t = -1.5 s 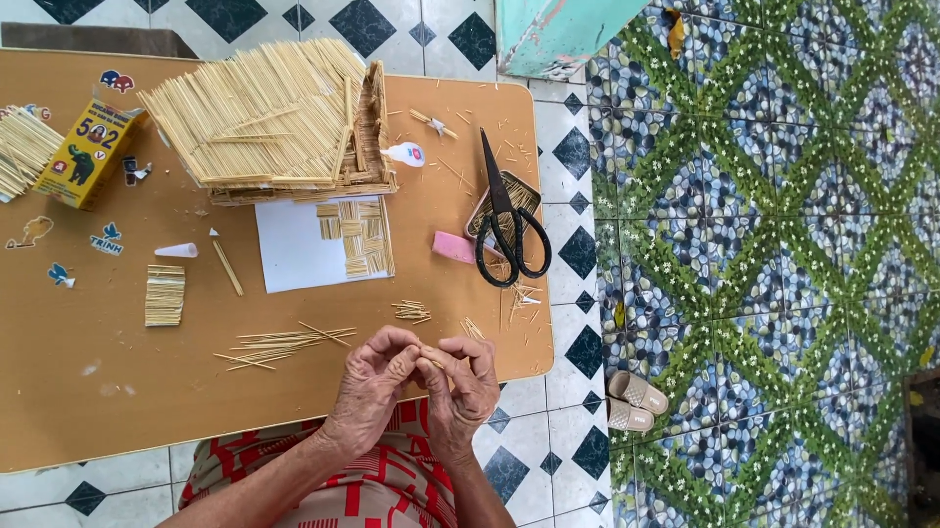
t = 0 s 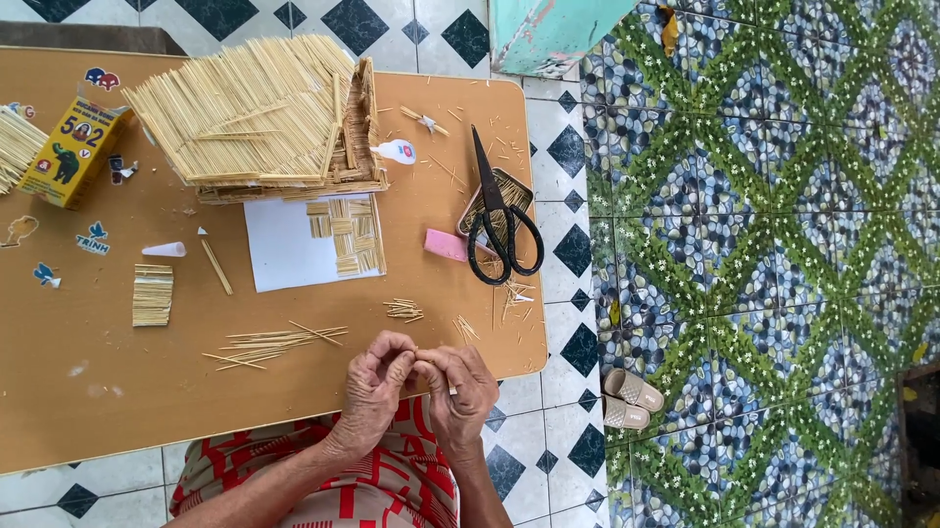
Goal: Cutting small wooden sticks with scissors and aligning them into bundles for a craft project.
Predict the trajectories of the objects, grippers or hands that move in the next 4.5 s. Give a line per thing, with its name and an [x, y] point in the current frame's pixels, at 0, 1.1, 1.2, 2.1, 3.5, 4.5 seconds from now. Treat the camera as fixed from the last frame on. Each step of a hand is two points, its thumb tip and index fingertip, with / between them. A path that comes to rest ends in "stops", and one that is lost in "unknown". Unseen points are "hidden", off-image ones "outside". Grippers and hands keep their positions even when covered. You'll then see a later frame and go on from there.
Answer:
small bundle of short wooden sticks: [417, 353] hidden hidden [419, 373] [414, 365] [404, 357]
left hand: [414, 355]/[416, 359] [406, 357]/[409, 363] [407, 357]/[410, 364] [428, 380]/[418, 387] [415, 379]/[421, 383] [411, 365]/[409, 361]
right hand: [416, 361]/[422, 352] [426, 359]/[428, 348] [424, 358]/[427, 349] [423, 377]/[423, 374] [422, 359]/[419, 362] [410, 359]/[407, 352]

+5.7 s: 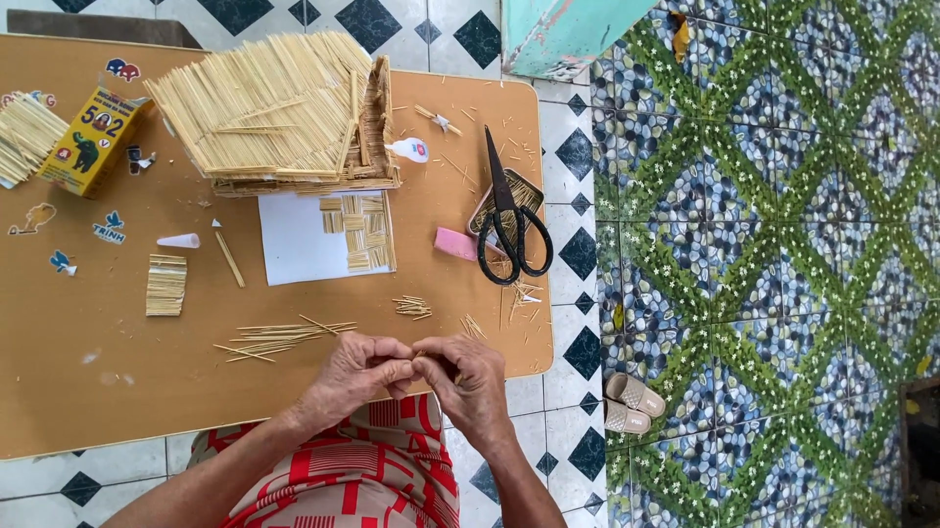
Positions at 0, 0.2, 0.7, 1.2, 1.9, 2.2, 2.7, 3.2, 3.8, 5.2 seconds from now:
small bundle of short wooden sticks: [414, 356] [419, 354] [422, 345] [421, 334] [417, 336] [421, 335] [424, 337] [426, 346] [432, 353] hidden
left hand: [416, 369]/[424, 366] [421, 367]/[426, 363] [420, 356]/[426, 360] [421, 343]/[429, 348] [418, 350]/[426, 346] [420, 346]/[429, 345] [421, 350]/[430, 344] [430, 357]/[431, 352] [438, 362]/[439, 357] [436, 362]/[447, 369]
right hand: [410, 360]/[411, 351] [415, 357]/[418, 354] [425, 350]/[422, 335] [438, 337]/[442, 333] [421, 342]/[424, 344] [428, 340]/[425, 338] [428, 347]/[425, 335] [418, 359]/[416, 342] [429, 361]/[428, 350] [435, 366]/[436, 354]

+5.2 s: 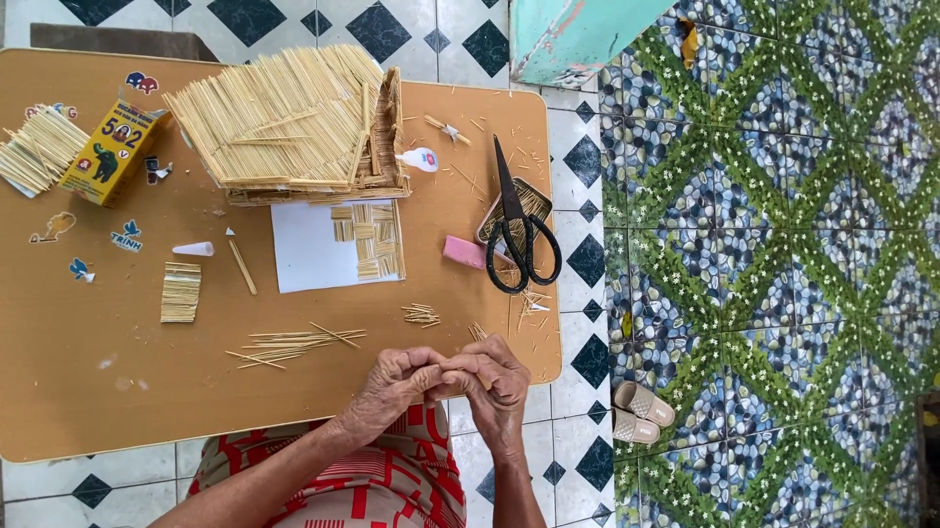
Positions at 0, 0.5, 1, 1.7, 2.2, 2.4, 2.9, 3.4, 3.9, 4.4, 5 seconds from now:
left hand: [444, 371]/[456, 378] [417, 369]/[436, 350] [410, 361]/[423, 354] [432, 369]/[456, 366] [440, 372]/[449, 370] [436, 373]/[447, 371] [414, 353]/[422, 340] [418, 354]/[424, 347] [417, 359]/[431, 351] [422, 369]/[443, 361] [432, 362]/[436, 348]
right hand: [444, 376]/[445, 363] [445, 356]/[449, 350] [440, 352]/[446, 345] [449, 364]/[449, 359] [443, 365]/[444, 357] [446, 370]/[441, 361] [450, 362]/[455, 355] [445, 354]/[451, 345] [456, 356]/[457, 351] [440, 349]/[437, 355] [441, 356]/[440, 350]

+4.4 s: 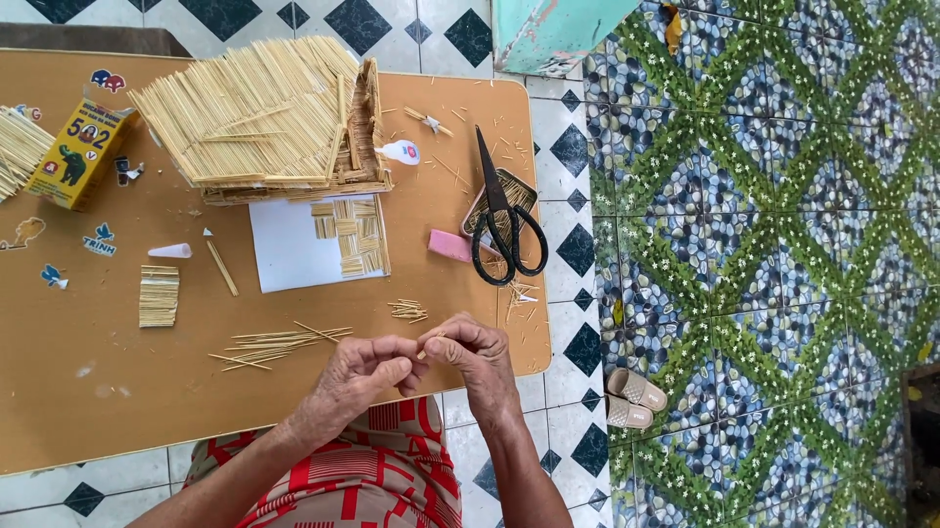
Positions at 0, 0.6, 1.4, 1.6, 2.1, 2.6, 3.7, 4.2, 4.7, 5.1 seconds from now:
small bundle of short wooden sticks: [420, 353] [419, 345] [424, 353] [419, 357] [419, 348] [418, 347] [432, 341] [441, 337] [430, 311] [423, 303]
left hand: [408, 363]/[430, 354] [418, 355]/[422, 341] [412, 359]/[432, 355] [410, 365]/[428, 366] [425, 356]/[431, 361] [421, 357]/[431, 356] [436, 349]/[448, 336] [433, 345]/[442, 349] [423, 320]/[431, 322] [417, 311]/[422, 314]
right hand: [425, 342]/[422, 347] [427, 349]/[426, 342] [427, 355]/[426, 353] [417, 352]/[419, 348] [417, 345]/[418, 338] [423, 345]/[416, 339] [433, 339]/[431, 335] [447, 343]/[448, 326] [501, 261]/[519, 228] [505, 257]/[524, 215]

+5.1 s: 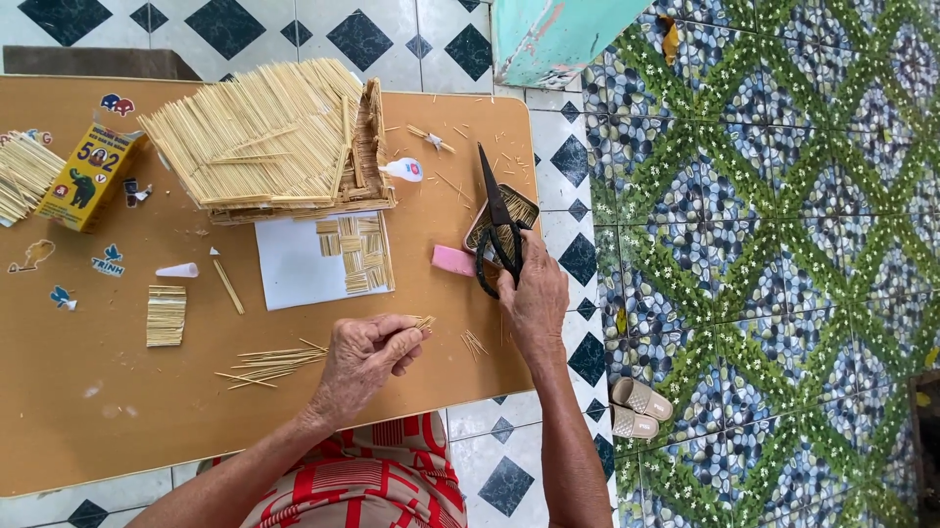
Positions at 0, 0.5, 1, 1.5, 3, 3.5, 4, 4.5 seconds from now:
black scissors: [499, 223] [568, 247] [558, 361] [508, 406] [485, 387] [485, 389] [490, 397] [497, 409]
small bundle of short wooden sticks: [425, 323] [423, 322] [452, 319] [472, 326] [462, 336] [466, 341] [473, 349] [482, 359]
left hand: [419, 330]/[424, 334] [420, 326]/[425, 329] [448, 328]/[455, 333] [467, 334]/[471, 338] [456, 339]/[458, 358] [459, 345]/[460, 366] [466, 350]/[464, 377] [474, 361]/[465, 391]
right hand: [505, 273]/[523, 232] [535, 303]/[565, 264] [508, 426]/[521, 347] [492, 458]/[486, 376] [466, 416]/[465, 369] [471, 407]/[468, 371] [485, 413]/[477, 385] [491, 424]/[483, 403]

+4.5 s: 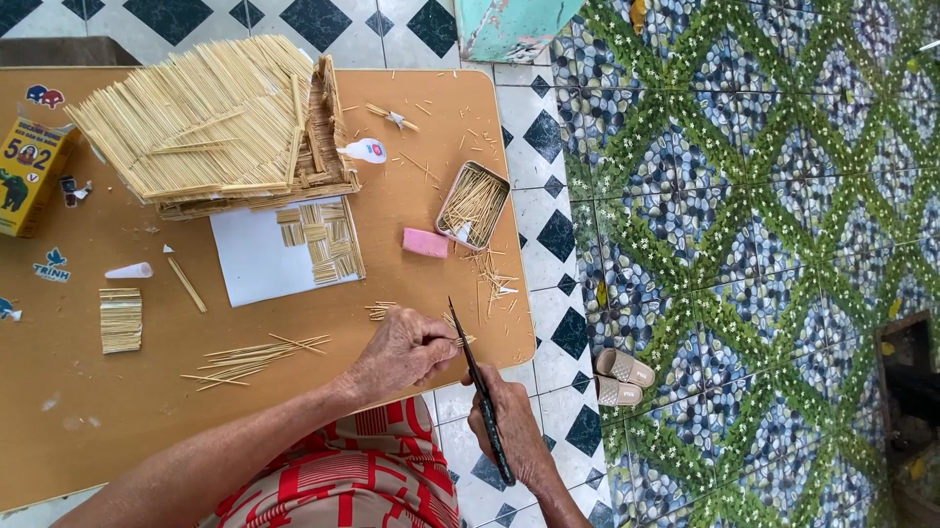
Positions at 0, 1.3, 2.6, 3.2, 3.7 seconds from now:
black scissors: [479, 389] [432, 351] [475, 334] [505, 294] [483, 215]
left hand: [453, 343]/[446, 373] [412, 362]/[414, 356] [369, 307]/[380, 300] [390, 321]/[383, 301] [388, 331]/[384, 325]
right hand: [475, 404]/[466, 383] [408, 358]/[429, 318] [444, 349]/[462, 317] [486, 326]/[521, 282] [485, 244]/[512, 200]

